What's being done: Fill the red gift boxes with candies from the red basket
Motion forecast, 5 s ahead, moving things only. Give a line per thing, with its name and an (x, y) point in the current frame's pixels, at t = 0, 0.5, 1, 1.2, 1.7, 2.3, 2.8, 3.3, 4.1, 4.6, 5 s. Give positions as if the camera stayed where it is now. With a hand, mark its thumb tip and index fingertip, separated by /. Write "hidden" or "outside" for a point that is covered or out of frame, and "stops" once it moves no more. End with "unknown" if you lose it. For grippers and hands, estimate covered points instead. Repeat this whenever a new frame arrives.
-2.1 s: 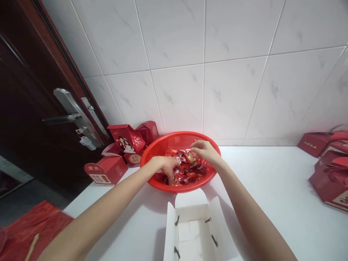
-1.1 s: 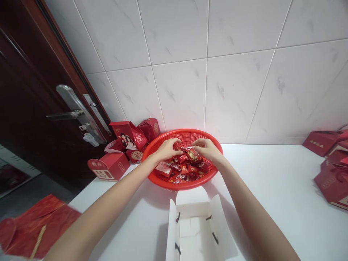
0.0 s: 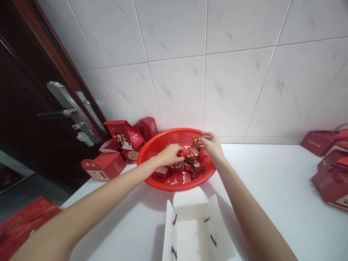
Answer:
left hand: (184, 158)/(184, 156) (180, 149)/(185, 143) (190, 167)/(196, 165) (189, 155)/(191, 155) (181, 147)/(185, 148) (192, 172)/(195, 171) (183, 153)/(184, 153) (193, 157)/(198, 155) (190, 160)/(195, 161) (195, 164)/(198, 163) (198, 145)/(199, 142)

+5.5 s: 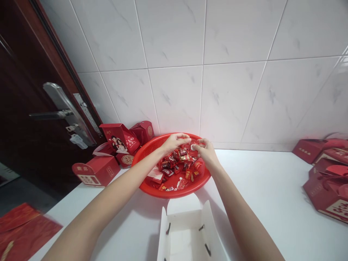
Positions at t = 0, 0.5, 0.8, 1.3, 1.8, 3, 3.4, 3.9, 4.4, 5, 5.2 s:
handful of red wrapped candies: (195, 147) (195, 145) (195, 145) (202, 143) (201, 143) (202, 145) (201, 145) (200, 144) (199, 144) (198, 145) (196, 145)
left hand: (192, 141)/(189, 140) (191, 143)/(192, 133) (192, 141)/(190, 133) (182, 145)/(182, 147) (176, 159)/(179, 157) (174, 164)/(173, 158) (177, 171)/(174, 166) (173, 177)/(175, 173) (183, 158)/(180, 154) (185, 151)/(187, 142) (187, 149)/(187, 143)

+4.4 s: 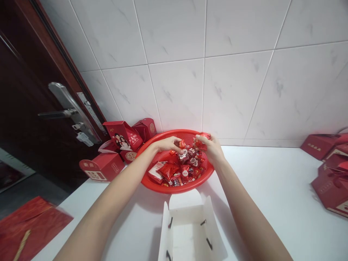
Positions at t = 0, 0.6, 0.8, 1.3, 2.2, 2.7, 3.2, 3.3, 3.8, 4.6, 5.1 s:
left hand: (185, 155)/(182, 151) (187, 147)/(189, 139) (188, 146)/(189, 140) (182, 146)/(184, 147) (183, 157)/(182, 154) (183, 147)/(183, 145) (178, 146)/(180, 149) (179, 149)/(185, 147) (179, 152)/(187, 151) (187, 141)/(184, 145) (190, 137)/(190, 140)

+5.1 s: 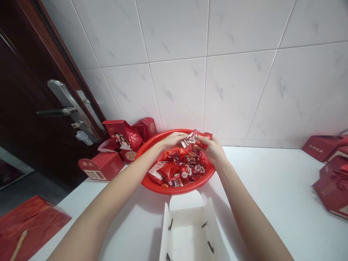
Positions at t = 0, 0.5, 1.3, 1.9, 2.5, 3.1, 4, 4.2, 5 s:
red gift box with cord handles and white interior: (190, 233) (190, 233) (190, 233) (190, 233) (190, 233) (192, 246) (192, 250) (192, 249) outside
handful of red wrapped candies: (200, 139) (199, 140) (199, 141) (201, 139) (191, 190) (189, 220) (185, 235) (185, 236) outside
flat pink and red snack packet: (157, 172) (157, 172) (176, 147) (178, 142) (155, 241) outside outside outside outside
small white and red candy packet: (186, 141) (177, 157) stops
left hand: (191, 137)/(191, 140) (165, 163)/(163, 159) (183, 137)/(177, 138) (171, 136)/(170, 136) (168, 249)/(168, 240) (155, 259)/(172, 238) (157, 257)/(173, 238) (157, 256)/(175, 232) outside/(181, 224)
right hand: (195, 135)/(202, 136) (196, 137)/(202, 136) (194, 138)/(196, 136) (194, 138)/(197, 134) (185, 216)/(177, 194) (190, 236)/(183, 234) (190, 245)/(188, 260) (184, 236)/(187, 252) unknown

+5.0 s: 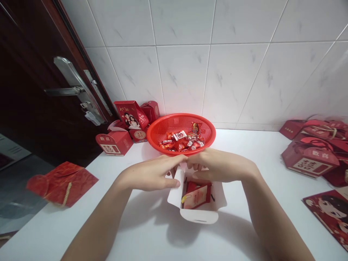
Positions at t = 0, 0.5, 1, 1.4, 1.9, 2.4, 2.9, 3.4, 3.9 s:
red gift box with cord handles and white interior: (197, 195) (192, 194) (194, 196) (191, 199) (189, 195) (188, 194) (187, 196) (196, 193) (215, 189)
left hand: (180, 182)/(191, 168) (187, 168)/(189, 162) (181, 208)/(195, 178) (185, 226)/(204, 186) (190, 203)/(192, 184) (190, 189)/(182, 175) (191, 189)/(180, 183) (200, 185)/(187, 179) (213, 181)/(218, 178)

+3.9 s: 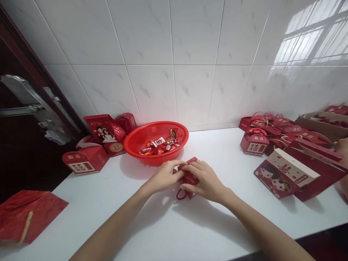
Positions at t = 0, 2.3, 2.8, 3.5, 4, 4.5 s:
red gift box with cord handles and white interior: (189, 179) (248, 150) stops
red gift box with wedding couple picture: (104, 130) (104, 130) (102, 129) (150, 158) (169, 174) (168, 185)
left hand: (186, 172)/(191, 170) (93, 128)/(88, 112) (98, 117)/(100, 116) (152, 132)/(150, 138) (178, 152)/(163, 161) (178, 160)/(174, 166)
right hand: (181, 184)/(181, 175) (217, 150)/(216, 146) (214, 151)/(213, 149) (195, 160)/(194, 157) (183, 179)/(181, 169) (182, 182)/(176, 163)

